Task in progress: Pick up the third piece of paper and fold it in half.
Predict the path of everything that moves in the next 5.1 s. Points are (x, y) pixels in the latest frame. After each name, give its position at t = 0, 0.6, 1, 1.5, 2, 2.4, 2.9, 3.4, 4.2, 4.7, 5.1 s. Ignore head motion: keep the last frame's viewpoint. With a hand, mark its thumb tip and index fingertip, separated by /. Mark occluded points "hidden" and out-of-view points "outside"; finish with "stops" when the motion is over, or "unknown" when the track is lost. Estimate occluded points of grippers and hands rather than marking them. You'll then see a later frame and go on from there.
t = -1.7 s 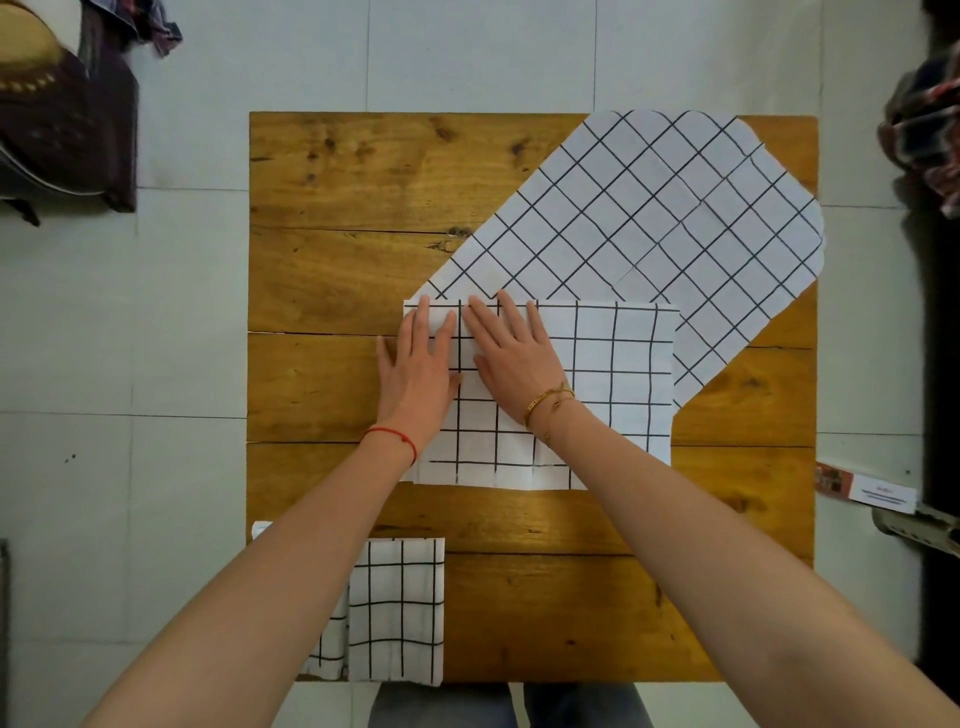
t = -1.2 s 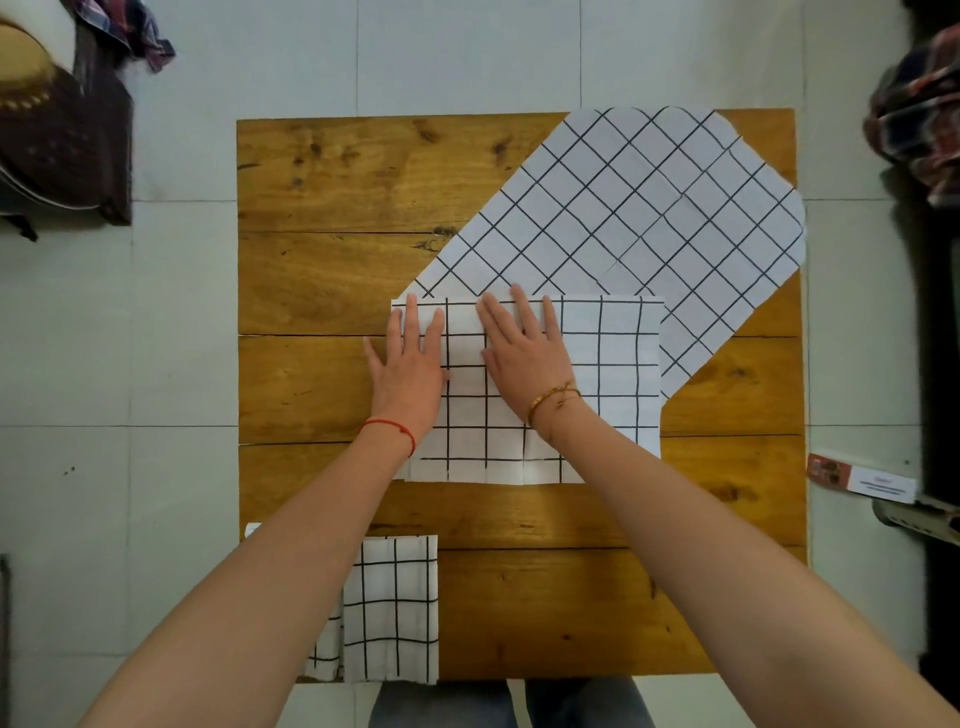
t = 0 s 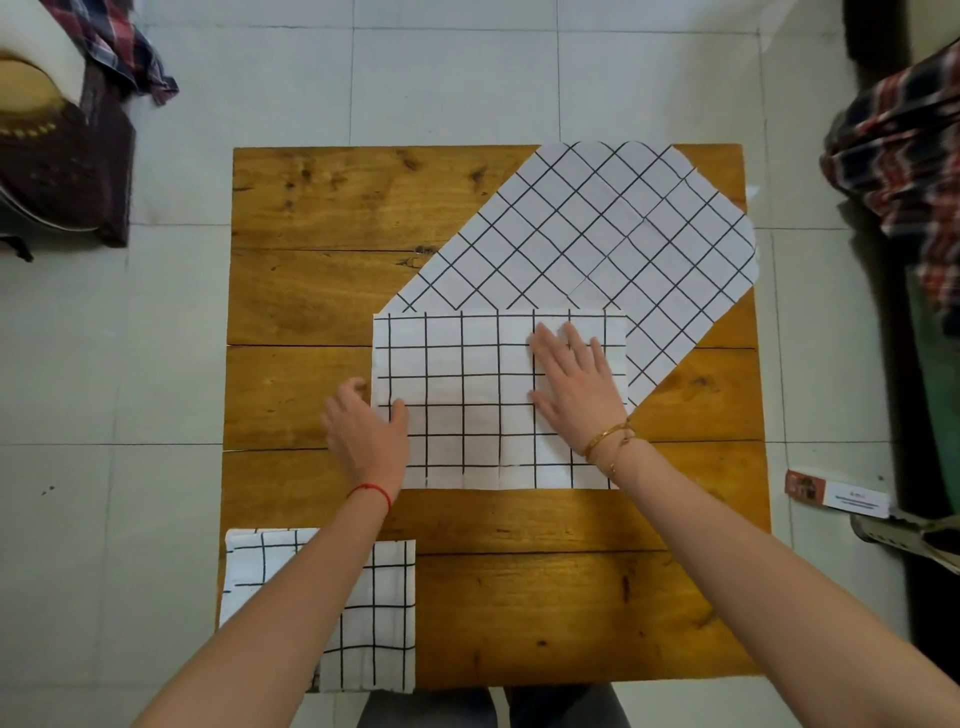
white grid-patterned sheet: (501, 399) (502, 401) (483, 407) (481, 412) (503, 405) stops
left hand: (399, 397)/(365, 383) (392, 407)/(372, 411) (390, 413)/(386, 398) (452, 424)/(442, 374) (540, 435)/(507, 377) (491, 418)/(479, 375) (462, 388)/(452, 318) (462, 392)/(452, 320) (463, 413)/(454, 360) (455, 517)/(447, 466) (453, 482)/(447, 453)
right hand: (532, 389)/(537, 334) (508, 419)/(509, 360) (490, 423)/(491, 362) (450, 427)/(452, 366) (557, 414)/(568, 380) (586, 414)/(583, 375) (476, 382)/(469, 330) (515, 370)/(515, 326) (504, 386)/(496, 339) (510, 388)/(495, 339) (540, 364)/(540, 340)

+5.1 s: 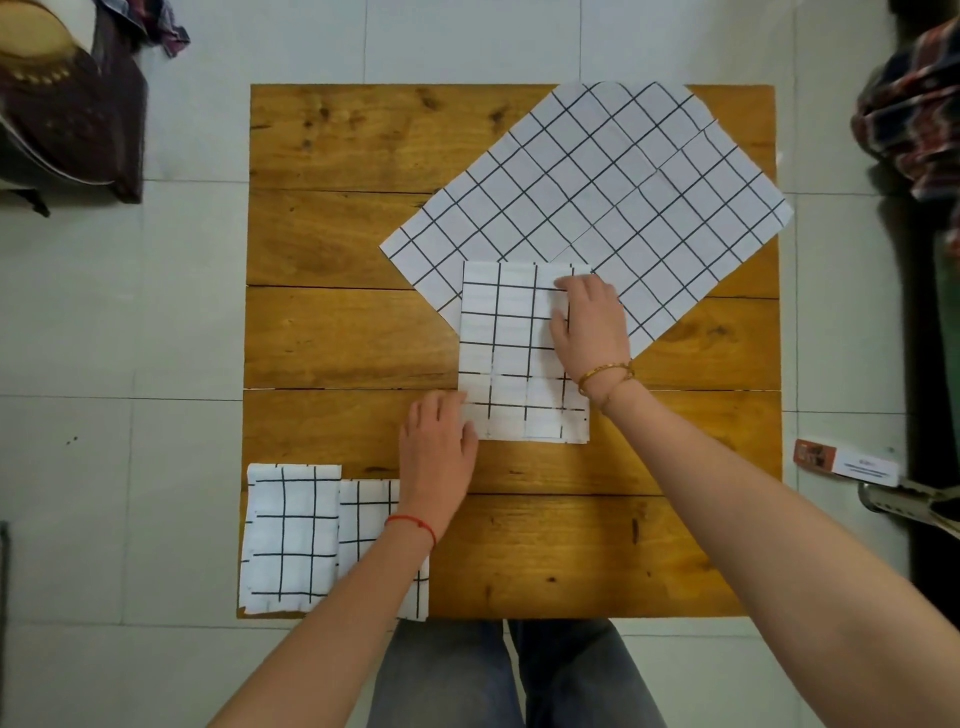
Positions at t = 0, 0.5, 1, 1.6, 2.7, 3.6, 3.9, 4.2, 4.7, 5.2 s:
white grid-patterned sheet: (523, 353) (524, 352) (533, 351) (564, 340) (533, 369) stops
left hand: (470, 421)/(464, 394) (465, 356)/(453, 353) (471, 353)/(460, 340) (488, 344)/(484, 338) (477, 376)/(473, 324) (481, 393)/(478, 333) (467, 423)/(477, 388) (466, 451)/(479, 407) (471, 435)/(475, 399) (489, 404)/(468, 404)
right hand: (559, 307)/(559, 283) (585, 352)/(595, 352) (590, 344)/(597, 344) (647, 330)/(654, 329) (576, 341)/(574, 314) (587, 370)/(596, 329) (525, 421)/(517, 381) (529, 450)/(520, 412) (591, 424)/(585, 402) (552, 310)/(554, 308)

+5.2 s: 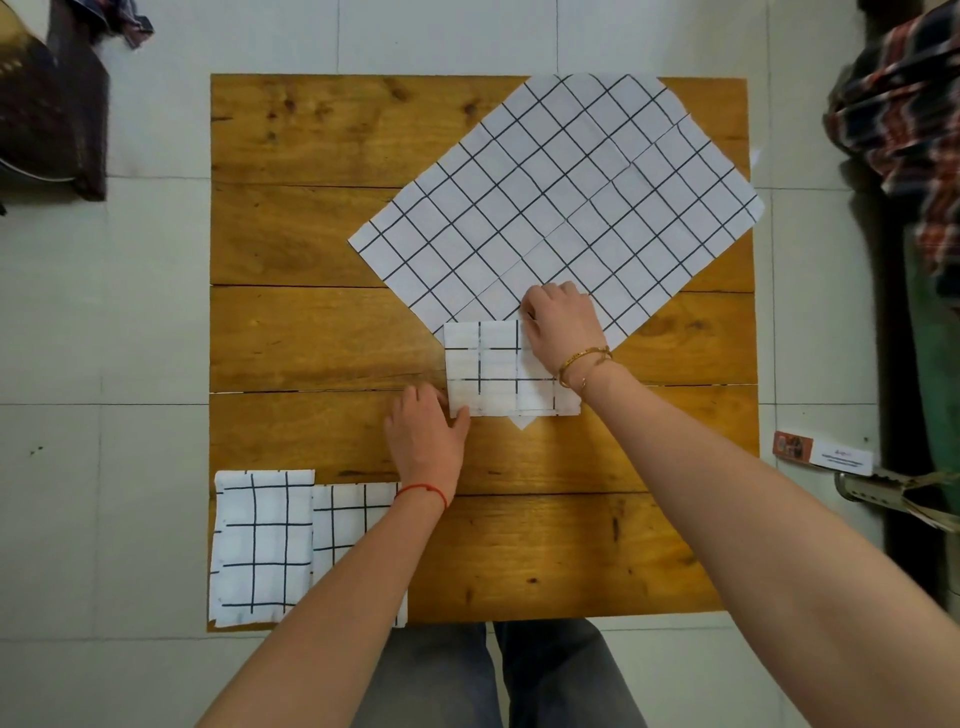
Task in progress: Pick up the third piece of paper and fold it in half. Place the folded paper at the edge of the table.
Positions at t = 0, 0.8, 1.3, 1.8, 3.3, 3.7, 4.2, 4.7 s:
white grid-patterned sheet: (510, 369) (506, 402) (487, 510) (459, 561) (462, 545) stops
left hand: (466, 403)/(445, 403) (478, 417)/(475, 410) (454, 513)/(447, 493) (425, 570)/(408, 537) (388, 329)/(396, 288) (399, 321)/(412, 273) (409, 334)/(421, 303) (413, 319)/(412, 319)
right hand: (528, 306)/(530, 304) (546, 398)/(551, 397) (536, 507)/(538, 510) (509, 565)/(513, 572) (513, 403)/(517, 375) (567, 375)/(560, 371) (585, 376)/(594, 360) (608, 331)/(611, 329)

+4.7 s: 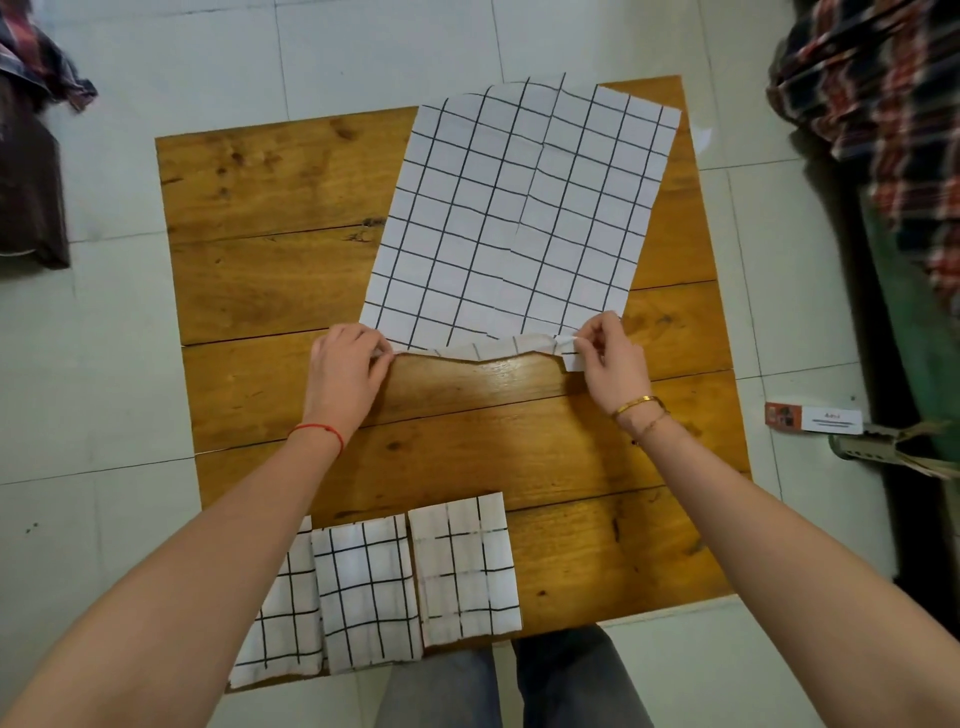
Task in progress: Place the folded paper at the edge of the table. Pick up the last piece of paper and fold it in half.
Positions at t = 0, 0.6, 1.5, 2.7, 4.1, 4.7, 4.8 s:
white grid-patterned sheet: (525, 225) (516, 230) (539, 301) (688, 426) (583, 428) (509, 337) (501, 333)
left hand: (388, 352)/(387, 352) (399, 358)/(396, 360) (278, 402)/(273, 367) unknown
right hand: (580, 337)/(582, 335) (585, 353)/(583, 359) (840, 302)/(862, 350) unknown

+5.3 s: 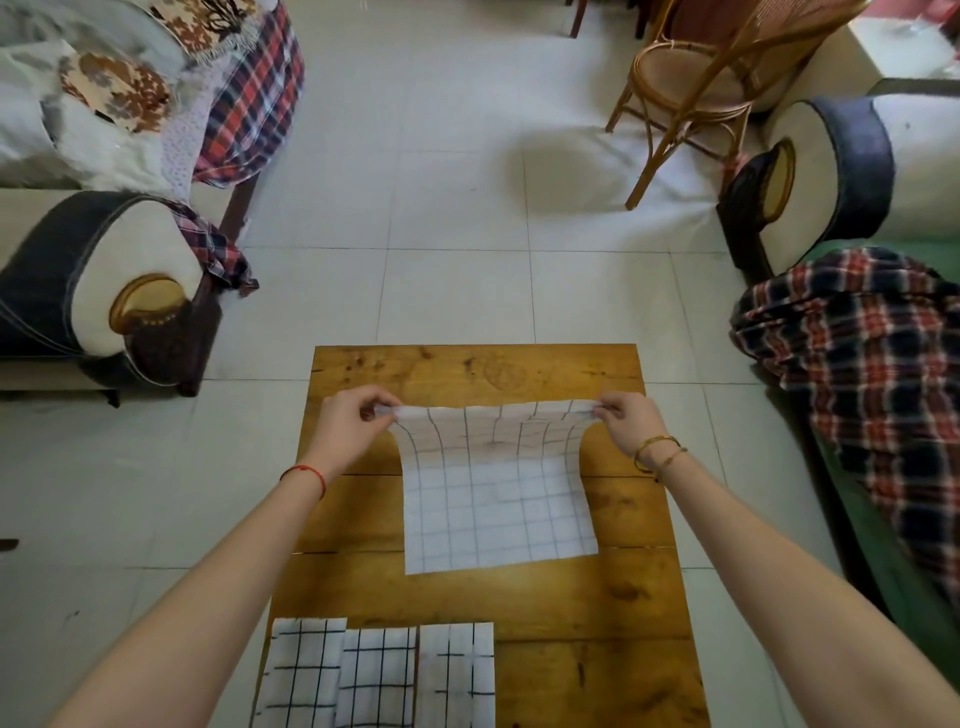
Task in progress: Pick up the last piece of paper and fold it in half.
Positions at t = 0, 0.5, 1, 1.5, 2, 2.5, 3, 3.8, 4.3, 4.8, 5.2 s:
white grid-patterned sheet: (495, 480) (496, 492) (493, 495) (493, 496) (493, 501) (499, 497) (501, 492) (501, 490) (473, 496) (478, 480) (489, 491)
left hand: (395, 415)/(403, 407) (405, 513)/(416, 510) (413, 548)/(429, 544) (405, 466)/(398, 453) (411, 442)/(401, 444) (418, 450)/(416, 438) (410, 469)/(404, 452) (426, 506)/(415, 507) (415, 500)/(411, 486) (459, 500)/(456, 456) (505, 520)/(495, 478)
right hand: (597, 406)/(594, 407) (594, 489)/(576, 484) (587, 535)/(572, 518) (578, 446)/(583, 447) (567, 441)/(571, 447) (576, 437)/(578, 440) (571, 436)/(583, 432) (506, 500)/(503, 462) (478, 518)/(480, 479) (463, 505)/(467, 487) (539, 467)/(535, 498)

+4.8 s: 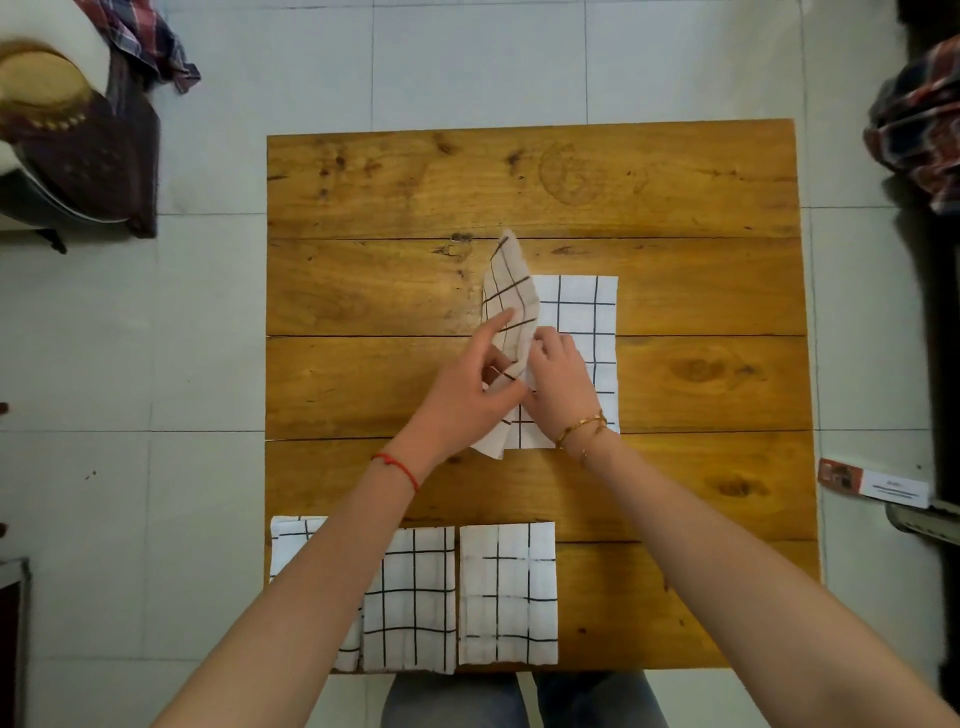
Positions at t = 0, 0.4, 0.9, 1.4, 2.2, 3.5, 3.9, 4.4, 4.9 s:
white grid-patterned sheet: (543, 345) (557, 359) (557, 359) (557, 359) (557, 359) (557, 359) (557, 358) (556, 362) (559, 344)
left hand: (523, 378)/(515, 309) (594, 407)/(573, 343) (502, 397)/(504, 341) (500, 337)/(499, 275) (505, 342)/(498, 276) (486, 407)/(477, 383) (502, 370)/(487, 364) (498, 372)/(481, 353) (501, 364)/(494, 358)
right hand: (520, 379)/(524, 354) (643, 325)/(634, 372) (615, 343)/(629, 354) (523, 331)/(518, 283) (602, 315)/(617, 273) (625, 326)/(633, 320) (620, 355)/(628, 357) (616, 356)/(627, 356) (639, 357)/(654, 322)

